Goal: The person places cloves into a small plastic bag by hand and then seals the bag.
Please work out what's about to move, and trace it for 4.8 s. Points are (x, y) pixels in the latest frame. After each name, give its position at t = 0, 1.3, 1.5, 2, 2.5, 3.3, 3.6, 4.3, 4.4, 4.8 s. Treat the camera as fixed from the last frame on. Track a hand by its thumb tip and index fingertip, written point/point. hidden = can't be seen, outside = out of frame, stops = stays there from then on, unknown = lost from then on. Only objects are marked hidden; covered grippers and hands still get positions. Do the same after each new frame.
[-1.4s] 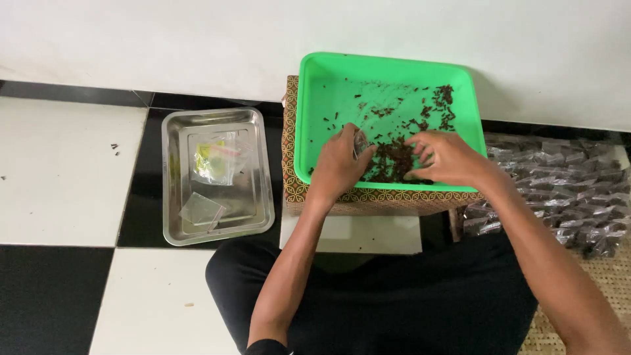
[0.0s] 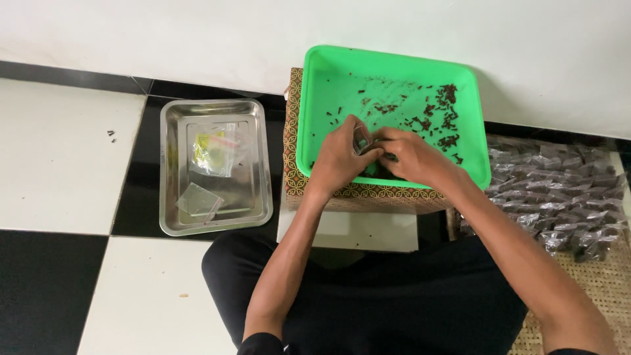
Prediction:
small clear plastic bag: (362, 140) (366, 143) (364, 145) (364, 146) (365, 146) (365, 145) (363, 145) (343, 140) (345, 140) (350, 147)
bunch of dark brown cloves: (383, 166) (397, 161) (397, 161) (397, 161) (397, 161) (397, 161) (397, 161) (397, 161) (397, 161) (405, 170)
left hand: (380, 154)/(364, 140) (384, 154)/(363, 143) (380, 155)/(364, 143) (375, 151)/(369, 144) (377, 149)/(367, 146) (378, 148)/(367, 145) (378, 149)/(367, 146) (363, 132)/(354, 137) (367, 136)/(356, 141) (372, 149)/(359, 138)
right hand: (377, 161)/(376, 154) (374, 128)/(366, 110) (371, 128)/(363, 114) (430, 113)/(422, 102) (441, 110)/(442, 107) (402, 116)/(392, 109) (378, 103)/(372, 88) (348, 161)/(331, 150) (357, 170)/(344, 170) (387, 163)/(380, 162)

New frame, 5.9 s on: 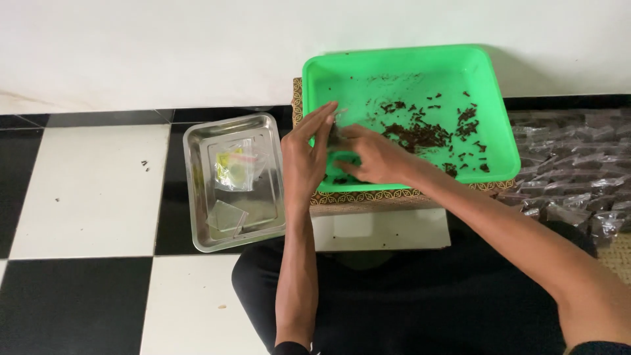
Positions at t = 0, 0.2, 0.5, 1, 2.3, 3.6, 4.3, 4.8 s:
small clear plastic bag: (333, 128) (333, 133) (342, 142) (358, 141) (361, 146) (362, 148) (403, 141) (407, 143)
bunch of dark brown cloves: (417, 136) (417, 136) (417, 136) (415, 155) (426, 170) (423, 158) (430, 157) (438, 154)
left hand: (329, 118)/(339, 104) (330, 117)/(340, 101) (338, 125)/(352, 113) (352, 136)/(367, 125) (377, 156)/(359, 152) (386, 167)/(363, 139) (421, 155)/(400, 131) (426, 161)/(407, 134)
right hand: (337, 165)/(327, 155) (328, 175)/(329, 171) (330, 183)/(339, 192) (402, 155)/(423, 166) (373, 150)/(370, 138) (413, 150)/(409, 138) (440, 151)/(435, 140) (430, 131)/(426, 118)

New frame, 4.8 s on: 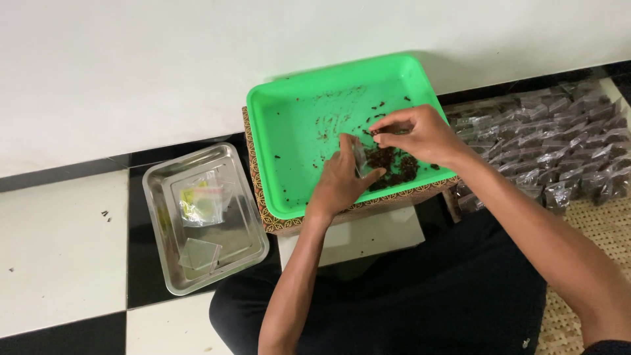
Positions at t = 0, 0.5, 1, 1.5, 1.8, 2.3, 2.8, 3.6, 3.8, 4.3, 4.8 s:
bunch of dark brown cloves: (390, 164) (383, 170) (385, 171) (385, 170) (383, 169) (383, 169) (379, 174) (379, 178) (378, 177) (380, 176) (387, 173)
left hand: (381, 172)/(359, 149) (382, 171)/(355, 149) (382, 172)/(352, 152) (386, 174)/(350, 143) (379, 160)/(343, 135) (354, 150)/(343, 141) (350, 157)/(350, 165) (359, 158)/(346, 160) (349, 166)/(346, 166) (354, 174)/(356, 173) (369, 164)/(364, 164)
right hand: (381, 142)/(375, 130) (366, 154)/(356, 143) (369, 158)/(356, 147) (372, 154)/(361, 143) (375, 155)/(365, 144) (370, 152)/(359, 142) (367, 162)/(356, 153) (362, 173)/(353, 163) (363, 173)/(352, 163) (370, 167)/(360, 156) (368, 158)/(364, 151)

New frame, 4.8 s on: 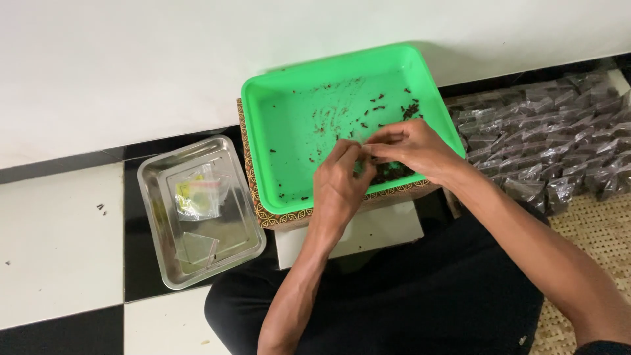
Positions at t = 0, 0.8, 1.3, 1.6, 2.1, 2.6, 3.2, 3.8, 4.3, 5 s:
small clear plastic bag: (362, 158) (352, 150) (348, 155) (348, 156) (345, 157) (345, 156) (340, 148) (338, 142) (338, 149) (338, 162)
bunch of dark brown cloves: (388, 172) (379, 170) (361, 164) (361, 177) (358, 178) (358, 187) (358, 187) (358, 187) (379, 166) (376, 168)
left hand: (369, 161)/(364, 161) (348, 154)/(348, 163) (346, 153)/(349, 163) (344, 152)/(346, 161) (334, 148)/(335, 155) (336, 146)/(337, 149) (357, 156)/(333, 128) (368, 144)/(343, 125) (356, 149)/(347, 141) (341, 169)/(343, 167)
right hand: (369, 154)/(364, 147) (376, 144)/(369, 137) (372, 145)/(352, 128) (359, 148)/(346, 137) (366, 159)/(341, 140) (364, 162)/(349, 150) (354, 138)/(345, 135) (394, 147)/(393, 134) (392, 159)/(399, 144) (380, 167)/(378, 148)

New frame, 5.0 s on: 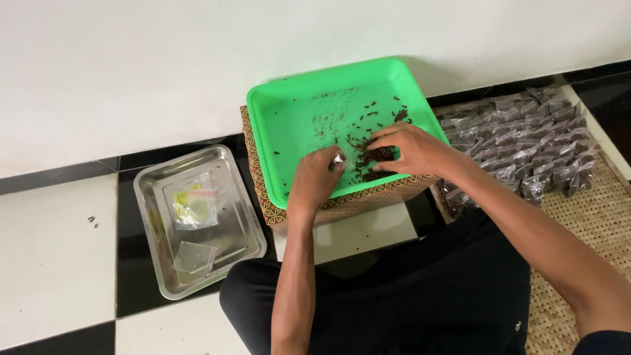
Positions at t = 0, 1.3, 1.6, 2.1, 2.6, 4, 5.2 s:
small clear plastic bag: (337, 161) (351, 155) (347, 155) (340, 146) (344, 153) stops
left hand: (340, 167)/(342, 165) (356, 164)/(342, 159) (359, 162)/(344, 158) (351, 144)/(342, 146) (356, 159)/(341, 153) (351, 157)/(341, 154) (360, 158)/(343, 156)
right hand: (375, 164)/(371, 149) (363, 149)/(352, 140) (363, 148)/(351, 144) (369, 139)/(365, 126) (376, 154)/(372, 151) (387, 117)/(384, 111) (382, 165)/(380, 140)

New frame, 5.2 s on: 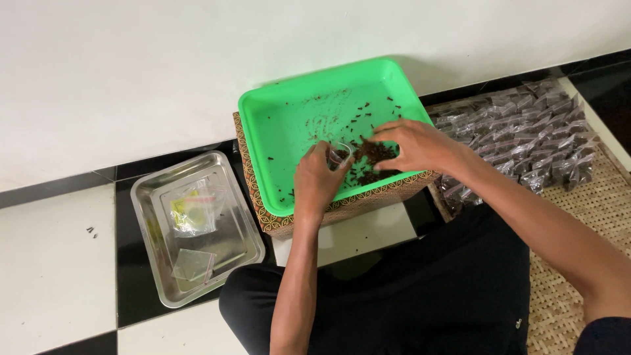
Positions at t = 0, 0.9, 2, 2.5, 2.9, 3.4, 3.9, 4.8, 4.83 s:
left hand: (354, 160)/(336, 159) (350, 165)/(336, 158) (350, 167)/(340, 154) (346, 165)/(338, 156) (350, 169)/(337, 160) stops
right hand: (377, 166)/(373, 141) (373, 150)/(367, 141) (354, 147)/(344, 143) (374, 150)/(368, 134) (363, 157)/(357, 152) (389, 170)/(384, 158) (362, 168)/(356, 150) (370, 164)/(367, 161) (370, 161)/(367, 158)

